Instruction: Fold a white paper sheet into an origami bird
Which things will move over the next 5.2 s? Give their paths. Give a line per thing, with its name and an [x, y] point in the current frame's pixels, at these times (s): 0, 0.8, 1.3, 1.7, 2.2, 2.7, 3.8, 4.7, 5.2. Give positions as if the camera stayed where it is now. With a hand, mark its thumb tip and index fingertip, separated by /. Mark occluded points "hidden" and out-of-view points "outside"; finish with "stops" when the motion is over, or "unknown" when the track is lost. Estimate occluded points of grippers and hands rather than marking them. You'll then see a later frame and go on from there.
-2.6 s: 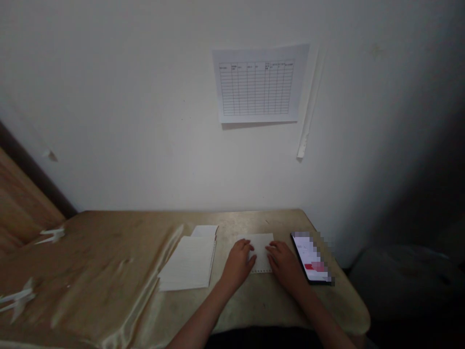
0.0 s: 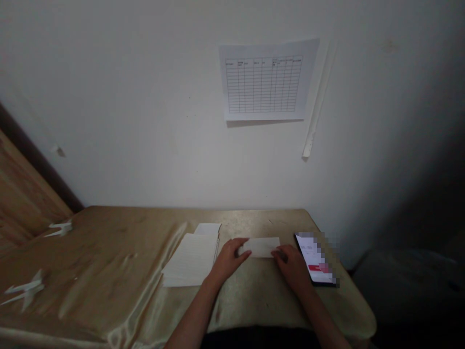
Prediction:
right hand: [275, 252]/[275, 252] [272, 253]/[272, 247] [273, 252]/[271, 246] [273, 252]/[270, 244] [268, 256]/[261, 245] [267, 257]/[261, 246] [273, 255]/[268, 246] stops

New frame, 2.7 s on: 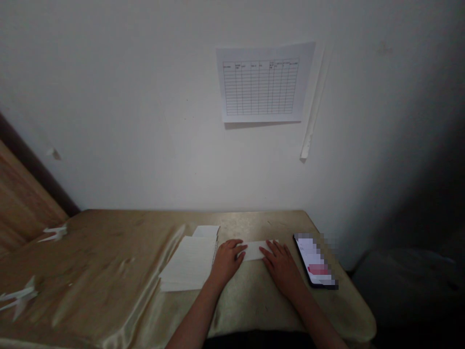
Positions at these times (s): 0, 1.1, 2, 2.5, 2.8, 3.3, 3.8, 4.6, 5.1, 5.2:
left hand: [243, 254]/[248, 248] [243, 253]/[248, 247] [243, 252]/[248, 247] [246, 256]/[247, 247] [249, 256]/[247, 246] [254, 257]/[246, 246] [252, 260]/[246, 246] [242, 261]/[246, 246] stops
right hand: [266, 259]/[260, 248] [273, 256]/[267, 248] [273, 258]/[268, 250] [272, 258]/[268, 250] [271, 256]/[268, 252] [263, 255]/[269, 250] [266, 256]/[271, 247] [283, 258]/[271, 246] [283, 259]/[270, 248] [276, 253]/[269, 245]

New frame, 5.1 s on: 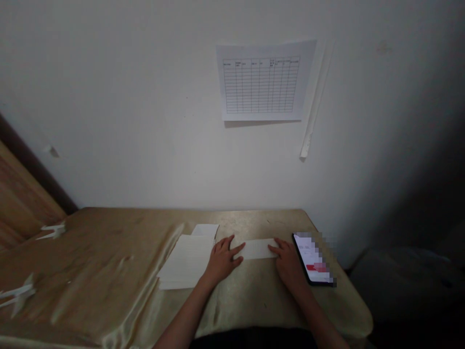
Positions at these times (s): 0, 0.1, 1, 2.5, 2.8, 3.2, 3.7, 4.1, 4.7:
left hand: [240, 259]/[245, 244] [240, 258]/[243, 243] [256, 249]/[247, 239] [239, 252]/[244, 239] [240, 251]/[244, 240] [251, 250]/[246, 240] [258, 250]/[247, 234] [253, 249]/[246, 235] [242, 251]/[244, 241]
right hand: [282, 257]/[269, 246] [274, 252]/[268, 244] [261, 247]/[265, 234] [282, 247]/[268, 235] [276, 242]/[268, 235] [267, 248]/[268, 234] [262, 247]/[269, 233] [267, 248]/[270, 232] [278, 249]/[271, 231]

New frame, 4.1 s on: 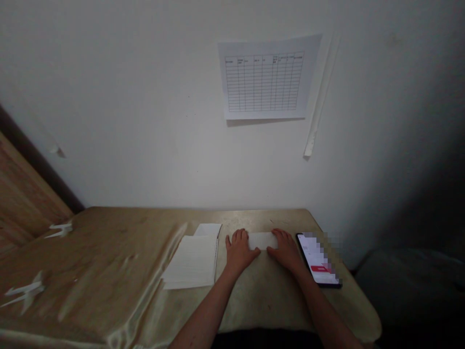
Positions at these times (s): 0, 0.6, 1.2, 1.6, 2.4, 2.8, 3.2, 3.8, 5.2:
left hand: [257, 249]/[249, 234] [245, 251]/[247, 240] [248, 248]/[248, 240] [259, 248]/[249, 236] [253, 249]/[248, 238] [246, 251]/[247, 239] [241, 251]/[246, 238] [247, 249]/[246, 233] [247, 249]/[246, 230]
right hand: [271, 248]/[273, 232] [281, 249]/[274, 231] [278, 244]/[272, 235] [268, 247]/[272, 234] [274, 249]/[273, 234] [281, 249]/[273, 233] [284, 248]/[273, 234] [281, 247]/[275, 230] [278, 245]/[274, 230]

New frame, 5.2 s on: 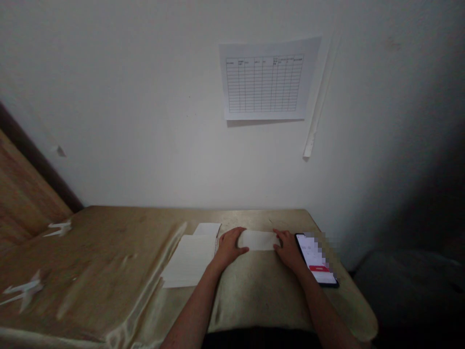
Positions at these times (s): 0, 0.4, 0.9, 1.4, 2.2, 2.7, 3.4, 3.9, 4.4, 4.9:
white square paper sheet: [258, 240] [258, 240] [258, 241] [260, 236] [260, 242] [259, 245] [256, 247] [256, 250] [255, 246] [255, 242]
left hand: [246, 249]/[245, 230] [245, 249]/[246, 230] [246, 249]/[247, 229] [246, 244]/[245, 225] [249, 251]/[249, 238] [245, 244]/[247, 236] [251, 253]/[253, 242] [250, 269]/[253, 248] [249, 268]/[252, 255] [246, 243]/[247, 241]
right hand: [277, 246]/[273, 231] [274, 242]/[274, 229] [272, 243]/[271, 234] [276, 236]/[276, 235] [270, 249]/[265, 243] [272, 248]/[265, 244] [272, 252]/[262, 245] [273, 249]/[265, 247] [275, 248]/[267, 248] [276, 250]/[269, 244]

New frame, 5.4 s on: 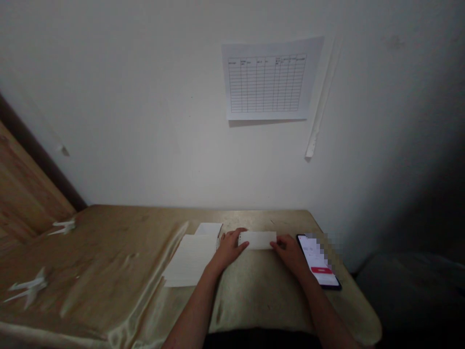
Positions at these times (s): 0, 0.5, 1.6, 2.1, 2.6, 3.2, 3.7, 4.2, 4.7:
left hand: [247, 244]/[246, 230] [246, 244]/[248, 239] [248, 246]/[249, 241] stops
right hand: [272, 242]/[273, 245] [271, 242]/[271, 234] [268, 246]/[265, 239] [273, 245]/[267, 239] [266, 249]/[259, 242] [266, 249]/[259, 241] [269, 246]/[265, 241] stops

